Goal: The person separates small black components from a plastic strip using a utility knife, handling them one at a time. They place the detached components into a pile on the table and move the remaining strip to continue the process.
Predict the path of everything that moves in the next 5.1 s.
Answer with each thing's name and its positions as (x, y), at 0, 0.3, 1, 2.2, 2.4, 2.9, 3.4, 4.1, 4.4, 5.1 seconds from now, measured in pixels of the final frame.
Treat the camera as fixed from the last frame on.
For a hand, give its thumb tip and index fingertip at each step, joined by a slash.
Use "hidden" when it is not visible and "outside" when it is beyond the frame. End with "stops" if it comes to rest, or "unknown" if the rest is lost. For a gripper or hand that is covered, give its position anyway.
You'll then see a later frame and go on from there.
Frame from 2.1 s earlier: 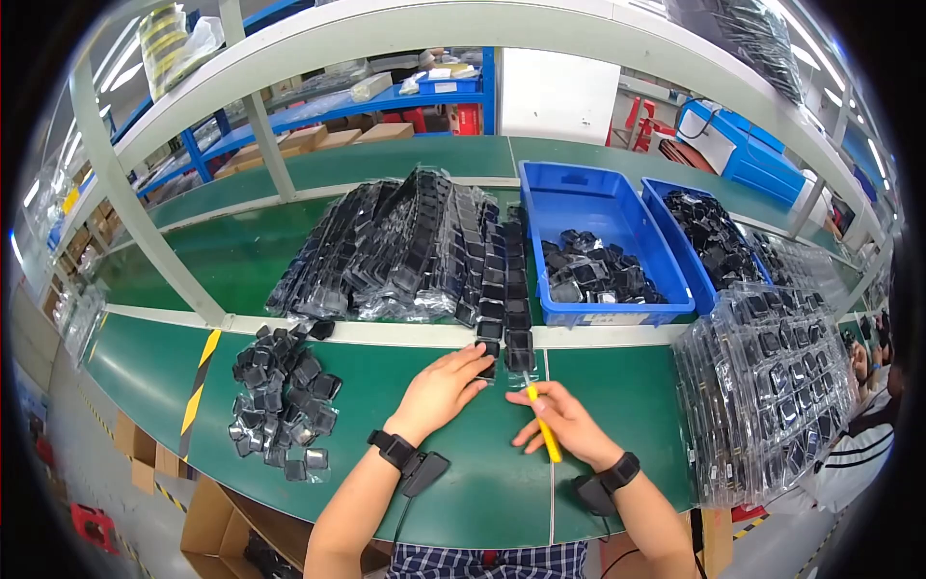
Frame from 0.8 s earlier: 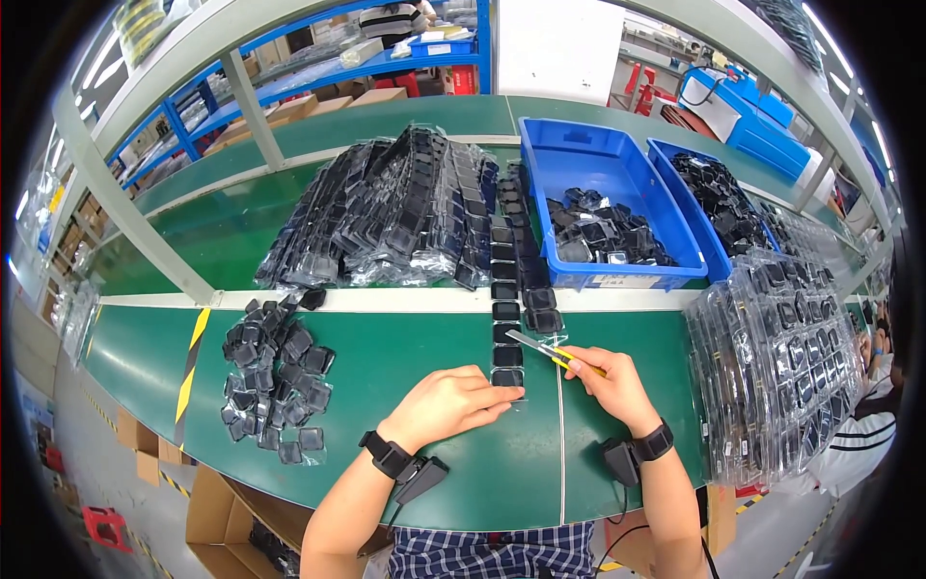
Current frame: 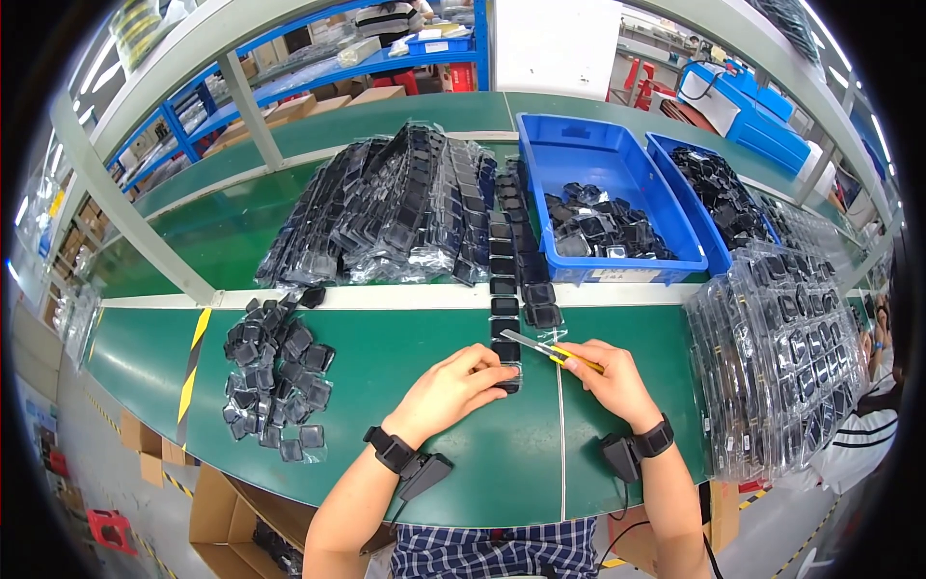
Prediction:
yellow utility knife: (557, 352) (551, 368) (591, 346) (597, 331) (599, 331) (596, 330) (589, 340) (544, 365) (550, 369) (539, 374)
left hand: (501, 394)/(516, 373) (501, 402)/(513, 393) (496, 371)/(493, 362) (496, 383)/(497, 378) (496, 383)/(495, 378) (496, 383)/(497, 377) (496, 384)/(497, 378) (500, 397)/(503, 387) (500, 374)/(502, 363) (509, 368)/(503, 357)
right hand: (565, 365)/(557, 347) (563, 381)/(552, 355) (589, 366)/(584, 336) (600, 346)/(580, 328) (602, 346)/(580, 329) (600, 347)/(580, 329) (594, 356)/(573, 331) (557, 381)/(553, 350) (558, 389)/(554, 363) (558, 381)/(545, 366)

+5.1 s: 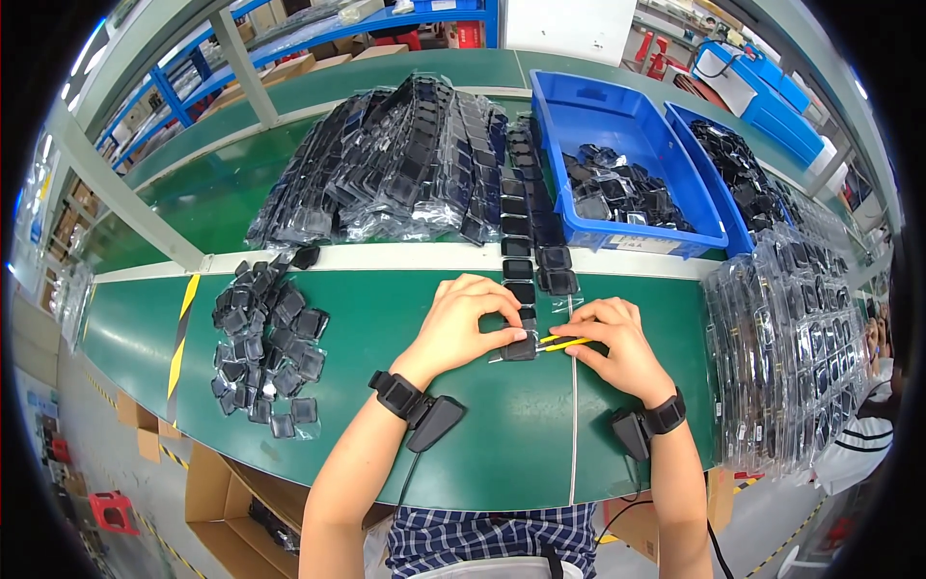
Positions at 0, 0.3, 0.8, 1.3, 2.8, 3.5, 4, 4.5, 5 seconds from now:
yellow utility knife: (550, 345) (545, 338) (574, 322) (553, 336) (600, 304) (550, 354) (581, 332) (547, 327) (544, 350)
plastic strip of black components: (517, 265) (516, 264) (516, 266) (515, 260) (507, 251) (512, 278) (505, 280) stops
small black square component: hidden hidden (478, 323) (401, 284) stops
small black square component: hidden hidden hidden hidden hidden (514, 357) (479, 337) hidden hidden
left hand: (518, 337)/(512, 324) (519, 337)/(511, 327) (476, 327)/(468, 276) (511, 350)/(505, 327) (498, 338)/(498, 315) (520, 353)/(509, 341) (481, 327)/(470, 320) (491, 372)/(497, 340) (506, 352)/(498, 339)
right hand: (570, 353)/(556, 336) (566, 342)/(551, 329) (600, 333)/(589, 315) (577, 345)/(559, 326) (618, 317)/(609, 296) (570, 360)/(553, 347) (606, 340)/(590, 322) (575, 341)/(560, 319) (564, 354)/(547, 344)

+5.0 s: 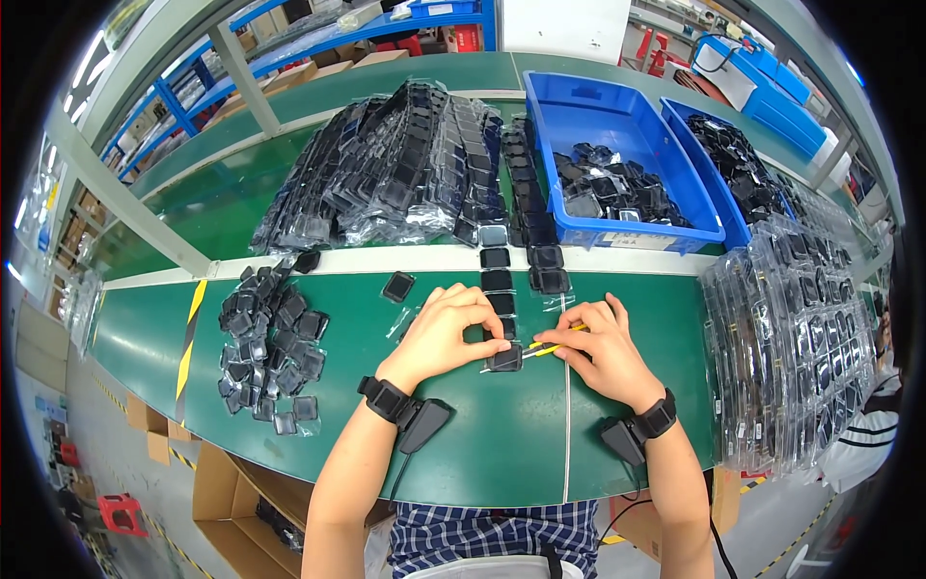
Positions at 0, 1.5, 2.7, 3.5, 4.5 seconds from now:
yellow utility knife: (540, 349) (540, 346) (545, 329) (534, 340) (534, 348)
plastic strip of black components: (498, 287) (504, 293) (497, 303) (497, 304) (495, 316)
small black square component: (505, 356) (412, 302) stops
left hand: (501, 351)/(493, 339) (492, 375)/(493, 357) (492, 365)/(493, 345) (494, 347)/(485, 336) (496, 374)/(497, 358)
right hand: (560, 353)/(542, 343) (564, 354)/(545, 338) (571, 342)/(555, 320) (551, 341)/(532, 331) (565, 356)/(545, 334)

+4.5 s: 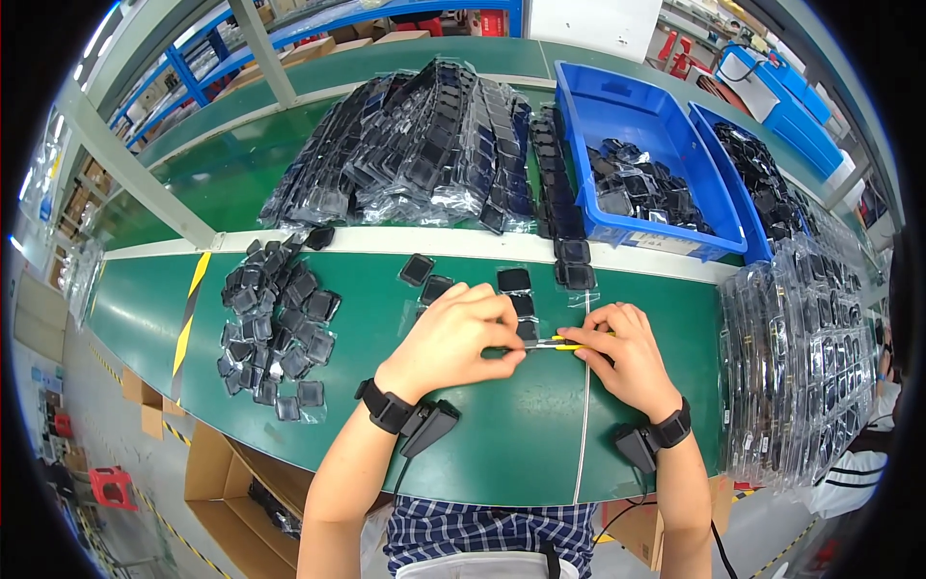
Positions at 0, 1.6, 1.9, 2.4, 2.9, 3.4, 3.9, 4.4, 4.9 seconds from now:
yellow utility knife: (553, 343) (551, 337) (550, 341) (545, 341) (583, 327) (548, 325) (549, 343) (581, 340) (632, 290)
plastic strip of black components: (518, 307) (515, 328) (516, 317) (514, 317) (508, 331) (514, 330) hidden hidden hidden
small black square component: (417, 269) (417, 269) (417, 269) (417, 269) (417, 269) (417, 269) (417, 269) (417, 269) (380, 256)
small black square component: hidden hidden hidden (511, 346) (491, 323) hidden hidden hidden hidden
left hand: (514, 367)/(517, 351) (504, 370)/(503, 353) (505, 361)/(500, 348) (503, 338)/(497, 329) (489, 319)/(480, 311) (489, 358)/(495, 342) (507, 335)/(498, 326) (491, 335)/(483, 323) (463, 288)/(455, 247)
right hand: (583, 353)/(566, 330) (574, 349)/(558, 328) (574, 350)/(558, 334) (567, 345)/(550, 333) (609, 333)/(593, 319) (576, 339)/(561, 317) (571, 350)/(554, 336) (607, 340)/(590, 327) (646, 308)/(639, 284)

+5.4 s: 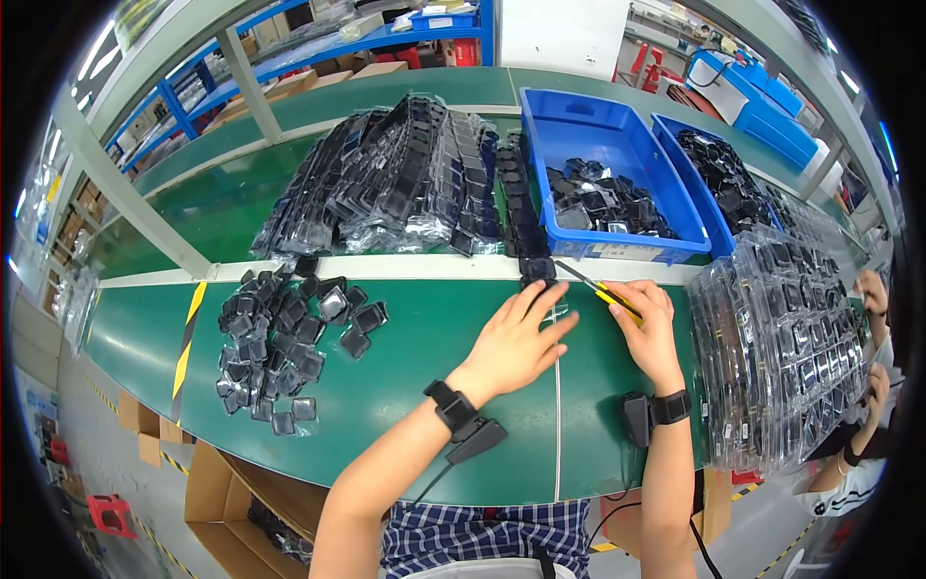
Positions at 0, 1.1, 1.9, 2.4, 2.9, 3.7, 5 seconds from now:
yellow utility knife: (600, 292) (596, 297) (591, 296) (559, 327) (572, 334) (534, 349) (554, 320)
plastic strip of black components: (524, 217) (503, 212) (518, 225) (516, 229) (495, 253) (501, 277) (495, 286)
plastic strip of black components: hidden (521, 204) hidden hidden (531, 229) (531, 238) (531, 238)
left hand: (554, 340)/(573, 309) (485, 274)/(484, 270) (517, 318)/(518, 309) (522, 307)/(512, 287) (484, 337)/(490, 319) (495, 367)/(500, 357) (467, 323)/(467, 310)
right hand: (614, 306)/(606, 287) (608, 313)/(601, 290) (599, 313)/(594, 291) (559, 328)/(547, 311) (571, 330)/(561, 313) (560, 356)/(543, 339) (583, 334)/(571, 314)

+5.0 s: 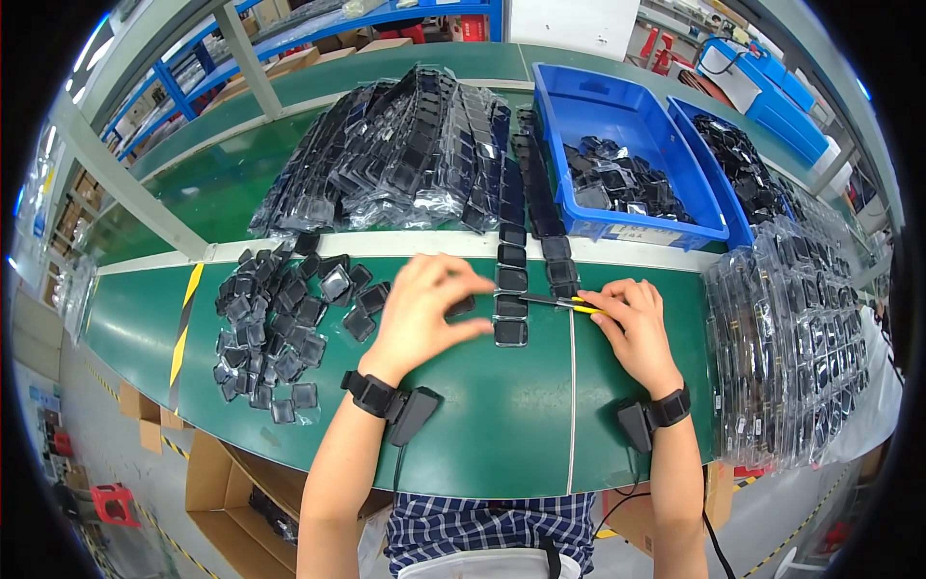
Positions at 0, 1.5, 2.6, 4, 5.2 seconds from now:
yellow utility knife: (567, 303) (557, 316) (575, 330) (565, 342) (566, 358)
plastic strip of black components: (512, 256) (512, 256) (512, 256) (508, 278) (519, 291)
left hand: (476, 305)/(476, 291) (476, 326)/(472, 310) (488, 323)/(474, 311) (509, 339)/(499, 329) (512, 343)/(509, 334)
right hand: (596, 319)/(585, 297) (585, 334)/(570, 312) (602, 339)/(587, 323) (588, 343)/(569, 332) (588, 356)/(570, 343)

